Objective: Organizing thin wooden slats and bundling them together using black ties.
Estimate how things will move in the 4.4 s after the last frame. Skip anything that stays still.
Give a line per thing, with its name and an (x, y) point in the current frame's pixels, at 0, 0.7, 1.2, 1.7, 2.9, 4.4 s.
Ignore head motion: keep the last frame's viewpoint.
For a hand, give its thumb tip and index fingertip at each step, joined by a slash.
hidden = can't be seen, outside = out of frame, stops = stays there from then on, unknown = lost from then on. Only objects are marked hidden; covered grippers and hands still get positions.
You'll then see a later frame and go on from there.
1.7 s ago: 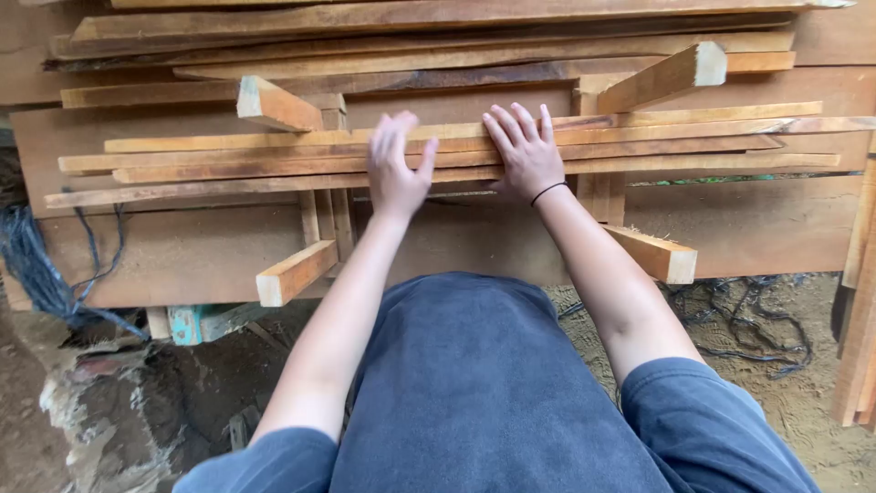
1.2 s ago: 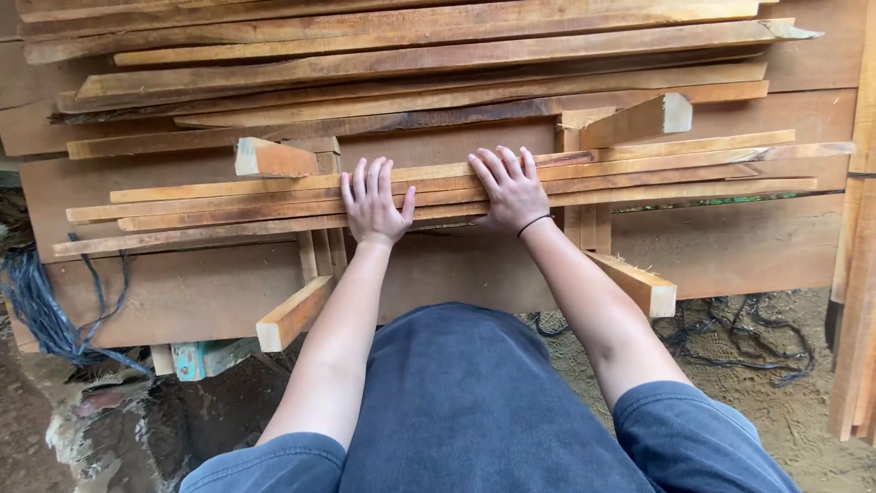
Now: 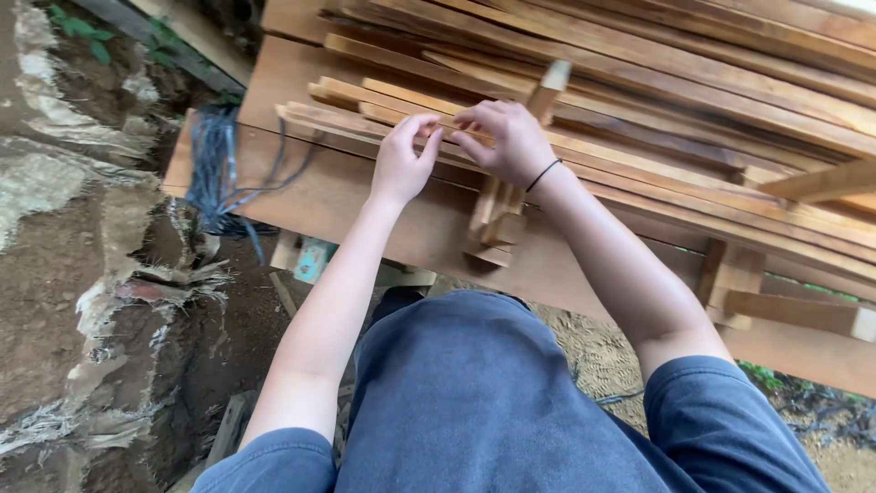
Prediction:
black plastic tie: (250, 230) (248, 139) (257, 137) (347, 102) (542, 114) (501, 45)
left hand: (442, 133)/(440, 120) (282, 180)/(283, 168) (276, 167)/(270, 165) (397, 163)/(393, 163) (455, 137)/(481, 131) (486, 107)/(478, 125)
right hand: (458, 134)/(459, 124) (351, 172)/(354, 161) (351, 169)/(355, 159) (371, 80)/(365, 82) (469, 70)/(496, 92) (501, 93)/(497, 92)

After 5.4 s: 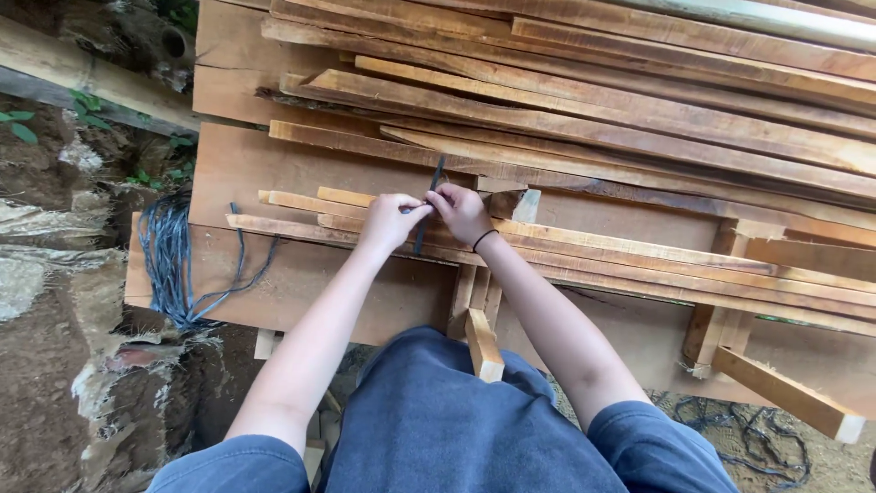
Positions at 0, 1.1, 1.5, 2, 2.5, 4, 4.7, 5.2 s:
black plastic tie: (427, 208) (429, 207) (437, 212) (430, 228) (430, 225) (421, 216) (427, 211) (427, 210)
left hand: (430, 213)/(422, 208) (430, 209)/(421, 228) (430, 237)/(435, 260) (429, 250)/(434, 276) (429, 251)/(429, 277) (421, 153)/(422, 173) (413, 213)/(414, 212) (422, 202)/(422, 205)
right hand: (430, 196)/(431, 207) (436, 183)/(428, 202) (436, 174)/(438, 184) (421, 190)/(427, 201) (434, 206)/(439, 211) (423, 202)/(422, 206) (428, 195)/(425, 200) (431, 194)/(428, 195)

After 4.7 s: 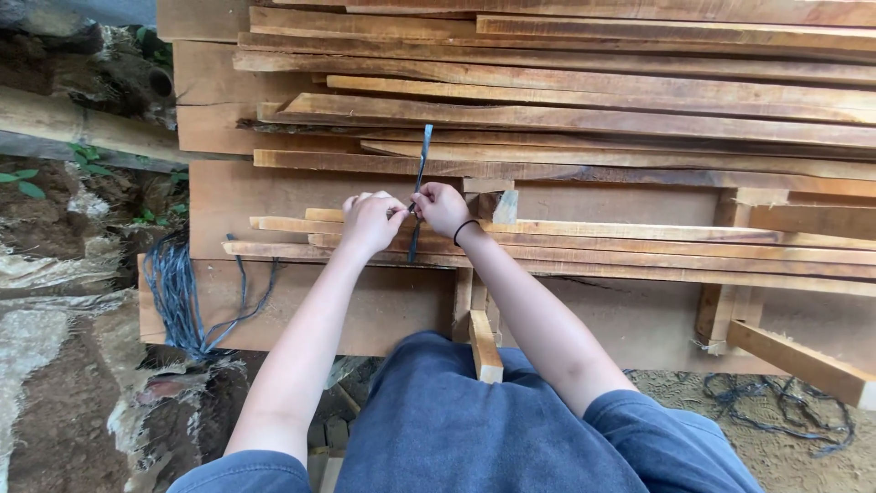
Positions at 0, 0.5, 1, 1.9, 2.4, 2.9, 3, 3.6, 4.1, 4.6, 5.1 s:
black plastic tie: (416, 212) (415, 212) (412, 216) (412, 215) (413, 216) (402, 197) stops
black plastic tie: (260, 304) (260, 304) (260, 304) (260, 304) (260, 304) (260, 304) (260, 304) (249, 290) (291, 295) (537, 321) (633, 358)
left hand: (402, 217)/(403, 215) (410, 204)/(410, 207) (408, 206)/(408, 206) (410, 202)/(409, 208) (409, 177)/(404, 191) (387, 175)/(384, 179) (353, 194)/(356, 193) (264, 290)/(259, 285) (328, 265)/(316, 259) (463, 261)/(455, 246) (624, 241)/(605, 227)
right hand: (415, 196)/(413, 202) (417, 195)/(415, 197) (421, 202)/(420, 206) (420, 210)/(417, 206) (422, 218)/(419, 219) (436, 220)/(423, 214) (437, 212)/(424, 203) (312, 278)/(308, 275) (310, 265)/(314, 256) (549, 226)/(535, 224) (616, 280)/(605, 287)

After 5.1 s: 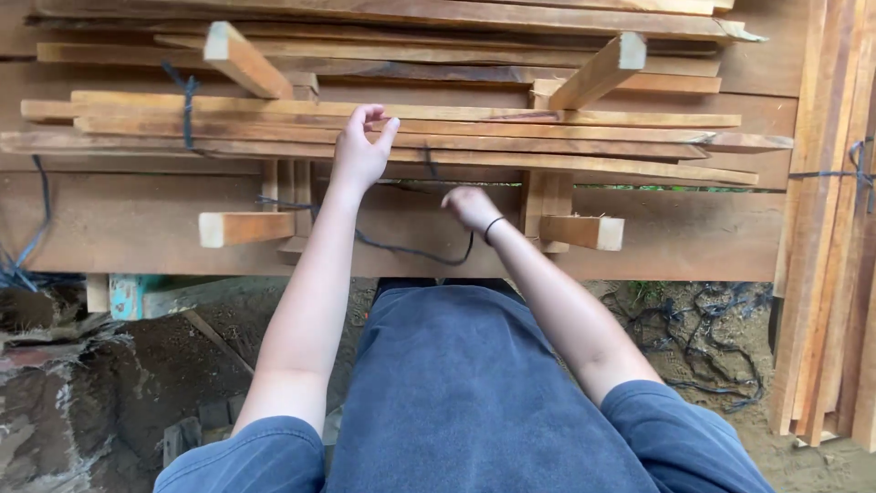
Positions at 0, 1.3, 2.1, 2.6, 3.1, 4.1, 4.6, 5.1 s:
black plastic tie: (445, 257) (465, 197) (482, 112) (488, 47) (483, 56) (478, 60) (480, 80) (479, 77)
left hand: (396, 120)/(384, 111) (489, 108)/(475, 109) (478, 76)/(482, 92) (485, 72)/(488, 79) (479, 88)/(476, 103) (475, 104)/(476, 102) (483, 105)/(481, 107) (484, 89)/(480, 97)
right hand: (450, 194)/(441, 203) (465, 201)/(462, 203) (483, 131)/(471, 141) (474, 102)/(473, 102) (478, 88)/(472, 89) (482, 93)/(480, 82) (485, 117)/(484, 112) (479, 114)/(486, 102)

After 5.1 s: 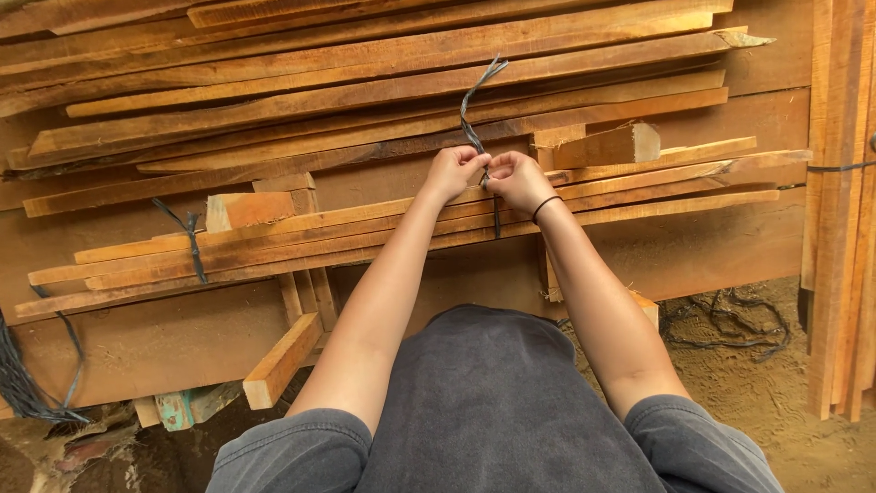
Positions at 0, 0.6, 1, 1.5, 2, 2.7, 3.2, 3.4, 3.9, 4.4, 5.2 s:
black plastic tie: (486, 175) (479, 174) (481, 172) (482, 195) (477, 204) (478, 187) (475, 176) (472, 163) (475, 163) (477, 178) (482, 180)
left hand: (487, 159)/(484, 165) (482, 164)/(482, 172) (478, 156)/(483, 163) (480, 159)/(486, 169) (471, 156)/(480, 166) (481, 136)/(488, 149) (468, 145)/(474, 154) (460, 140)/(470, 149) (482, 148)/(496, 150) (468, 182)/(474, 179) (484, 182)/(483, 175)
right hand: (487, 187)/(491, 168) (482, 189)/(476, 175) (482, 173)/(476, 174) (482, 212)/(480, 213) (483, 216)/(482, 223) (490, 200)/(490, 209) (492, 188)/(483, 193) (490, 176)/(486, 173) (477, 181)/(476, 179) (482, 177)/(479, 179) (487, 186)/(483, 182)

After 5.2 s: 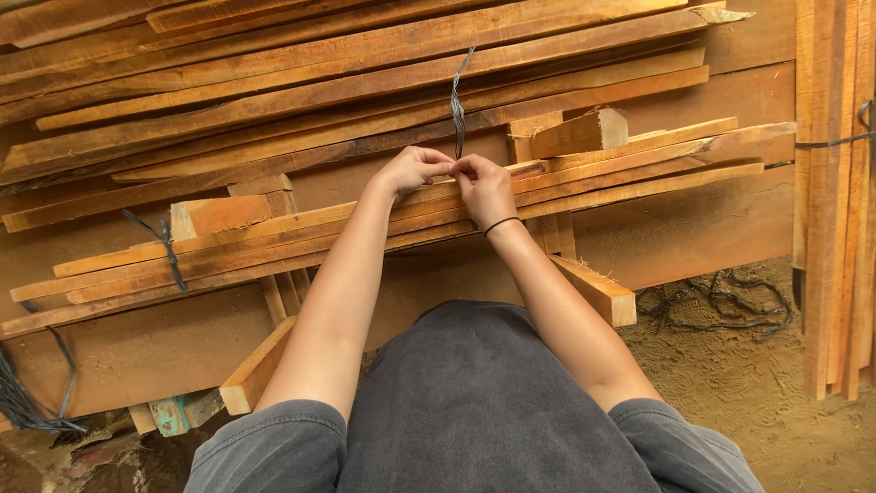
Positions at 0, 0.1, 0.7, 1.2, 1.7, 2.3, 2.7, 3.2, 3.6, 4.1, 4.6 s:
bundle of thin wooden slats: (413, 216) (413, 216) (413, 216) (413, 216) (413, 216) (413, 216) (413, 216) (402, 217) (402, 232) (414, 279) (403, 280)
black plastic tie: (457, 170) (456, 168) (461, 168) (471, 169) (465, 174) (465, 188) (463, 180) (477, 180) stops
left hand: (455, 172)/(455, 165) (454, 171)/(455, 165) (453, 174)/(457, 169) (457, 171)/(459, 168) (456, 170)/(457, 169) (445, 163)/(443, 160) (443, 159)/(442, 156) (347, 181)/(346, 199) (345, 206)/(349, 211) (375, 266)/(365, 256) (366, 247)/(364, 261)
right hand: (457, 176)/(451, 173) (457, 176)/(452, 175) (457, 173)/(448, 165) (467, 175)/(464, 174) (459, 180)/(459, 176) (473, 195)/(463, 191) (468, 194)/(463, 189) (424, 146)/(465, 165) (426, 176)/(470, 179) (465, 236)/(473, 240) (471, 233)/(478, 237)

